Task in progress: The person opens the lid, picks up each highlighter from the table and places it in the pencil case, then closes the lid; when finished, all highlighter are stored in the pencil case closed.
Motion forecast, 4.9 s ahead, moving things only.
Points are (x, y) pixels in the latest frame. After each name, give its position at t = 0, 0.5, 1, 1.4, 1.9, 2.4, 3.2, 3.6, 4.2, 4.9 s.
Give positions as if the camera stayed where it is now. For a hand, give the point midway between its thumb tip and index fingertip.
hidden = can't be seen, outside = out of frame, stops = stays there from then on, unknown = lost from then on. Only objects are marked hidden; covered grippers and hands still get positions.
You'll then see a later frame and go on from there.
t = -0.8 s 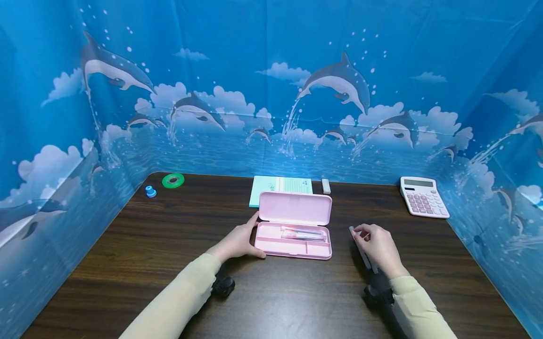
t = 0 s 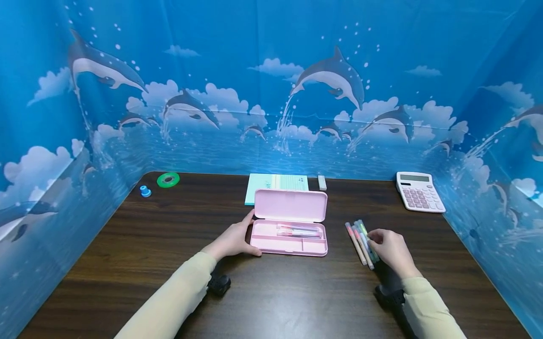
yellow highlighter: (367, 238) (369, 241) (371, 237) (364, 230) (334, 227) (300, 230) (276, 236) (279, 243) stops
right hand: (364, 240) (367, 243) (371, 243) (365, 235) (336, 232) (305, 234) (277, 239) (280, 236) (311, 232) (356, 235)

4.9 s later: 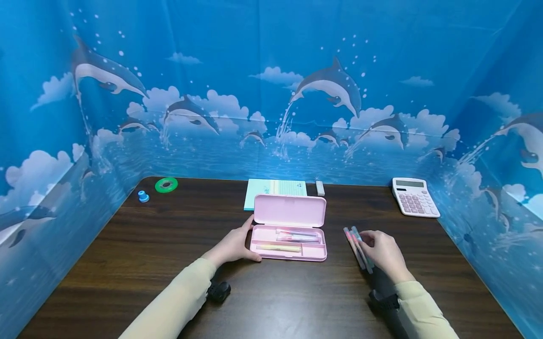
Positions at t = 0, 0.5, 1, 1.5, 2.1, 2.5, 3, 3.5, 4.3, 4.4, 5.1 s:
white and green highlighter: (360, 238) (360, 238) (363, 245) (364, 245) (362, 238) (344, 234) (313, 237) (294, 242) (279, 252) stops
right hand: (354, 239) (361, 249) (362, 251) (364, 253) (363, 247) (345, 240) (316, 242) (296, 245) (284, 247) (286, 246) (327, 242)

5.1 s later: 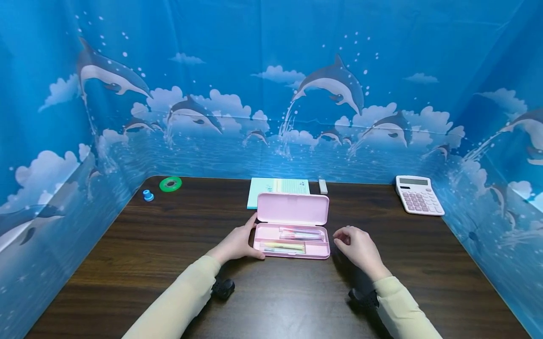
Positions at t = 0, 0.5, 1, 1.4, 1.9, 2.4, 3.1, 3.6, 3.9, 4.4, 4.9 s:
peach highlighter with pink band: (363, 249) (363, 249) (364, 249) (365, 248) (364, 243) (339, 237) (290, 240) (280, 244) stops
right hand: (329, 240) (355, 247) (360, 252) (363, 253) (365, 250) (340, 242) (293, 243) (280, 243) (285, 240) (308, 237) (335, 241)

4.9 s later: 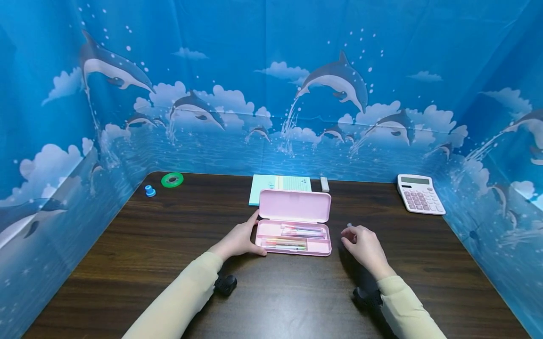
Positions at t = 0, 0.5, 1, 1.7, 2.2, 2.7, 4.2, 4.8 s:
peach highlighter with pink band: (359, 244) (359, 244) (359, 243) (331, 235) (302, 235) (285, 240) stops
right hand: (337, 238) (353, 246) (357, 250) (330, 241) (300, 239) (285, 238) (324, 224) (321, 223)

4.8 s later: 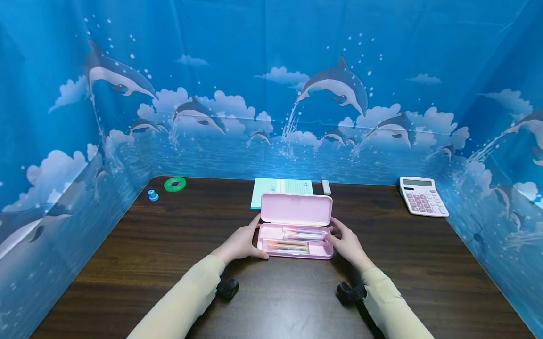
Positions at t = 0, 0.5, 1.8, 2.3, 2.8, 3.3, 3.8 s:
pink pencil case with hinged lid: (295, 226) (296, 228) (295, 238) stops
right hand: (322, 226) (320, 227) (321, 234) (319, 238) stops

